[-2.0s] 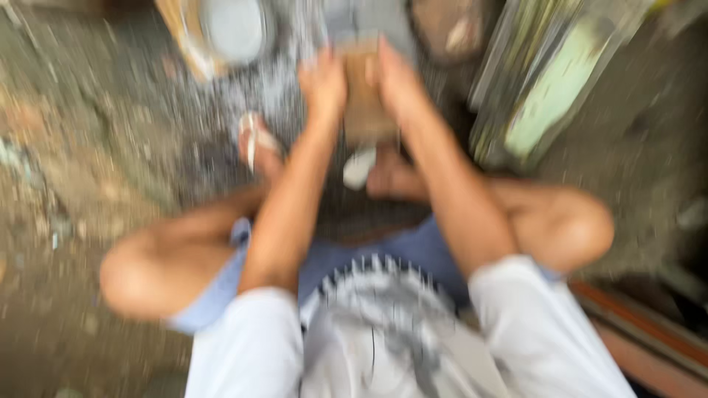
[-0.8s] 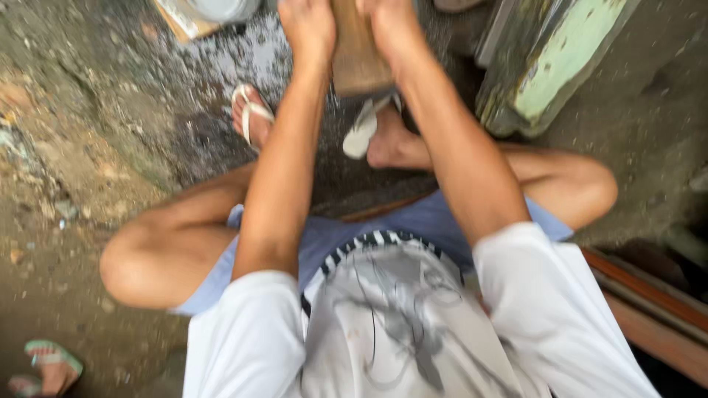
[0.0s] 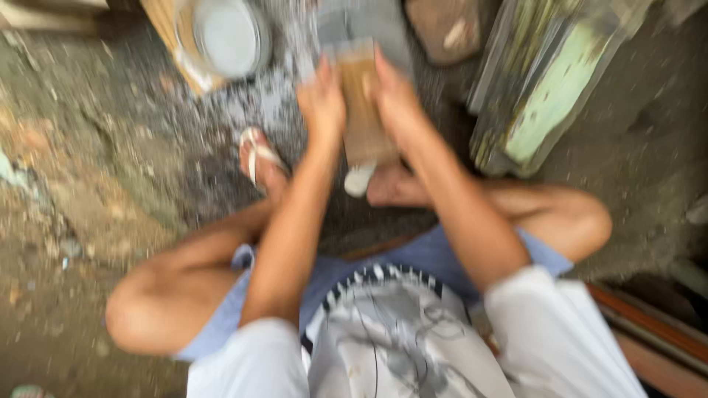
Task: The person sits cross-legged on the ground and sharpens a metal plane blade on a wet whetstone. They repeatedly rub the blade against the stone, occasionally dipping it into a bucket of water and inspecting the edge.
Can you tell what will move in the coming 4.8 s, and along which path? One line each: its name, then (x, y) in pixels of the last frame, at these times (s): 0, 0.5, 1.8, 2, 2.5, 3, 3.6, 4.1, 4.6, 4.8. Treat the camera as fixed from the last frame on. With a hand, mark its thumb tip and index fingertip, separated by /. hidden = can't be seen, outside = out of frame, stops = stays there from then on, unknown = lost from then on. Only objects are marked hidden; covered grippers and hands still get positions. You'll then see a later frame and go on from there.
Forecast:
wooden blade holder block: (364, 108) (368, 144) (347, 71) (363, 138) (347, 91) (350, 126) (335, 69) (351, 133) (436, 45) (513, 66)
slotted metal plane blade: (351, 49) (358, 88) (354, 81) (354, 80) (345, 72) (336, 64) (336, 70) (336, 74) (401, 67) (435, 64)
left hand: (333, 70)/(330, 64) (332, 79)/(328, 70) (320, 68)/(321, 65) (325, 77)/(323, 66) (314, 70)/(311, 60) (310, 41)/(303, 32) (310, 85)/(307, 80) (315, 71)/(307, 58) (306, 29)/(313, 24) (338, 75)/(325, 89)
right hand: (368, 83)/(371, 53) (364, 91)/(373, 57) (366, 82)/(359, 74) (363, 74)/(367, 44) (352, 77)/(348, 64) (344, 49)/(349, 18) (351, 101)/(343, 88) (348, 76)/(354, 42) (442, 28)/outside (506, 60)/(566, 3)

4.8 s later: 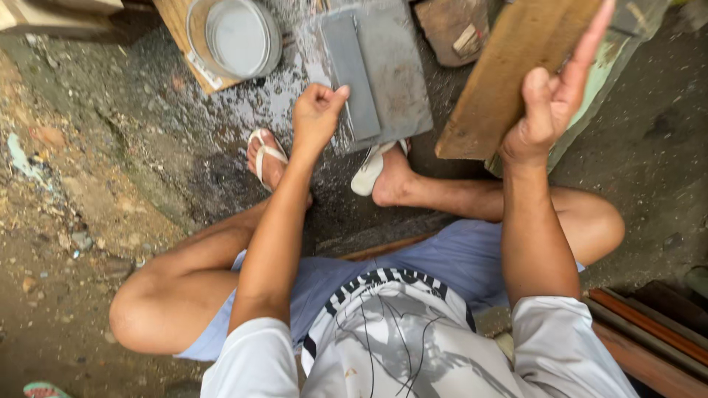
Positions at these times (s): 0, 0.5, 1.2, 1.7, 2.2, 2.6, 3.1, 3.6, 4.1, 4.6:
wooden blade holder block: (518, 75) (510, 131) (503, 150) (501, 162) (485, 162) (470, 167) (437, 153) (402, 192) (381, 210) (340, 195)
slotted metal plane blade: (440, 73) (562, 58) (549, 79) (539, 97) (512, 102) (491, 108) (450, 93) (408, 137) (400, 165) (391, 102)
left hand: (345, 86)/(333, 99) (344, 99)/(342, 107) (352, 109)/(342, 116) (341, 130)/(335, 91) (337, 140)/(363, 99) (338, 140)/(359, 96) (341, 139)/(355, 99) (390, 175)/(393, 166) (375, 190)/(376, 185) (364, 180)/(351, 137)
right hand: (510, 68)/(571, 12) (540, 129)/(611, 83) (516, 148)/(578, 108) (513, 158)/(567, 119) (497, 161)/(539, 122) (481, 158)/(519, 117) (452, 147)/(487, 106) (417, 182)/(443, 138) (431, 159)/(424, 159) (406, 104)/(407, 99)

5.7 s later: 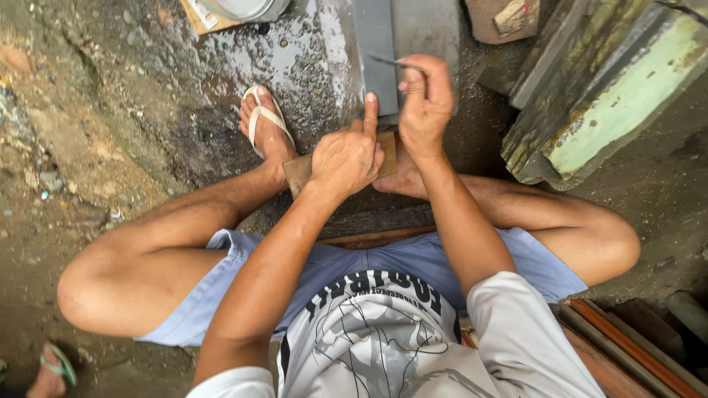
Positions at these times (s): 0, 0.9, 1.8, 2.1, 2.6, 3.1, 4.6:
wooden blade holder block: (340, 166) (347, 151) (346, 164) (347, 154) (344, 153) (344, 157) (346, 167)
slotted metal plane blade: (397, 64) (395, 47) (406, 58) (389, 50) (389, 47) (391, 49) (404, 62)

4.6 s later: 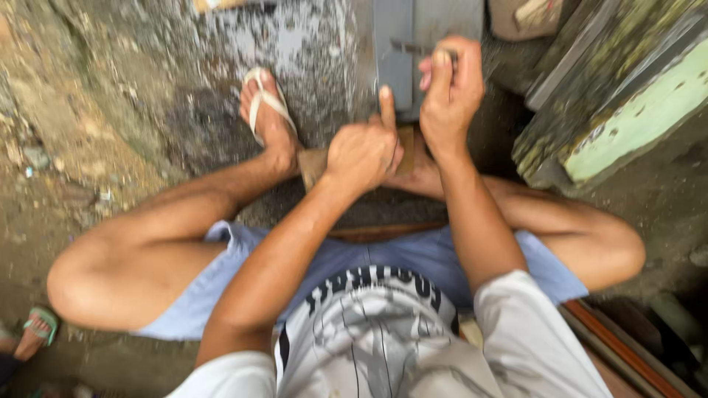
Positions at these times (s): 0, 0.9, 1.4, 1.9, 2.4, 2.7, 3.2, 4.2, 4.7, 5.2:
wooden blade holder block: (355, 161) (355, 163) (358, 159) (359, 147) (353, 140) (338, 136) (336, 144) (358, 195) (357, 166) (355, 140)
slotted metal plane blade: (423, 50) (424, 50) (420, 50) (413, 27) (450, 12) (489, 44) (442, 48) (410, 123) (431, 81) (396, 12)
left hand: (396, 140)/(380, 79) (397, 141)/(379, 82) (400, 137)/(382, 77) (399, 139)/(380, 81) (394, 131)/(378, 68) (379, 120)/(372, 42) (379, 126)/(372, 48) (395, 142)/(395, 150) (381, 113)/(376, 119) (383, 87)/(368, 100)
right hand: (436, 42)/(431, 38) (437, 40)/(434, 41) (435, 37)/(429, 35) (432, 34)/(428, 39) (470, 29)/(469, 26) (505, 37)/(500, 45) (465, 45)/(466, 41) (456, 110)/(432, 110) (413, 82)/(409, 93) (388, 15)/(403, 38)

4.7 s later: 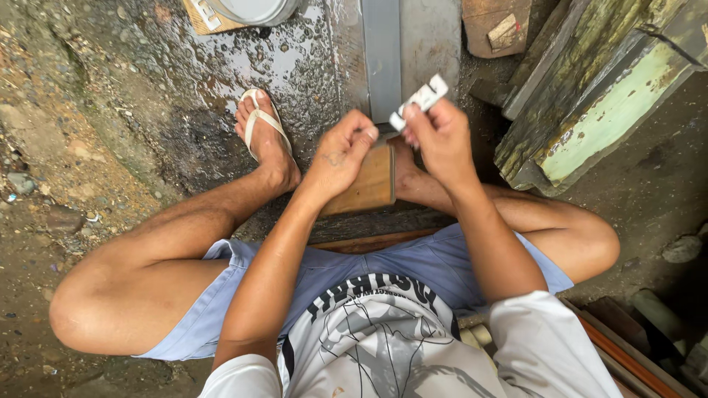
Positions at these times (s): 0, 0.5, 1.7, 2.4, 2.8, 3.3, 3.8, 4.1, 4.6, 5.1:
wooden blade holder block: (352, 181) (349, 157) (348, 151) (350, 151) (350, 163) (349, 159) (349, 156) (350, 144) (338, 139) (431, 248)
slotted metal plane blade: (418, 103) (384, 44) (387, 38) (392, 39) (392, 43) (391, 38) (395, 30) (398, 20) (370, 14) (478, 178)
left hand: (373, 132)/(368, 138) (373, 109)/(360, 121) (375, 111)/(359, 125) (375, 110)/(361, 125) (375, 110)/(360, 125) (375, 105)/(358, 120) (376, 105)/(359, 119) (375, 103)/(358, 119) (368, 96)/(355, 113) (453, 216)/(437, 225)
right hand: (402, 105)/(399, 114) (377, 47)/(391, 66) (379, 51)/(387, 66) (377, 47)/(383, 60) (380, 42)/(385, 54) (380, 39)/(383, 47) (385, 34)/(389, 47) (372, 25)/(378, 39) (374, 41)/(378, 52) (466, 177)/(471, 188)

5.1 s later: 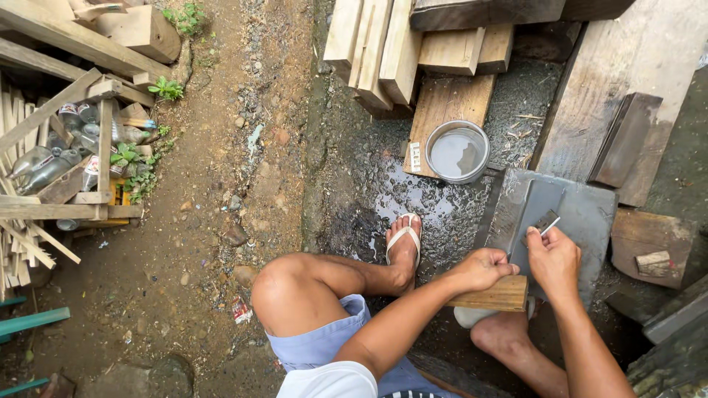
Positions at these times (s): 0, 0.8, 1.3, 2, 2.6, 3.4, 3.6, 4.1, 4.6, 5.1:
wooden blade holder block: (485, 292) (428, 191) (424, 192) (424, 201) (421, 205) (424, 195) (422, 202) (426, 189) (422, 173) (420, 176)
slotted metal plane blade: (543, 228) (494, 103) (495, 92) (479, 106) (490, 110) (492, 98) (485, 109) (559, 135) (563, 189) (545, 189)
left hand: (512, 263)/(493, 270) (461, 157)/(444, 169) (457, 162)/(440, 174) (457, 161)/(440, 172) (458, 160)/(441, 171) (460, 156)/(440, 168) (460, 156)/(441, 168) (462, 135)/(441, 153) (454, 136)/(440, 146) (444, 134)/(436, 147)
right hand: (530, 225)/(535, 237) (481, 105)/(484, 120) (472, 105)/(474, 120) (471, 111)/(474, 125) (475, 107)/(481, 125) (473, 97)/(478, 109) (476, 105)/(479, 116) (540, 133)/(534, 151) (548, 186)/(540, 199) (533, 187)/(526, 199)

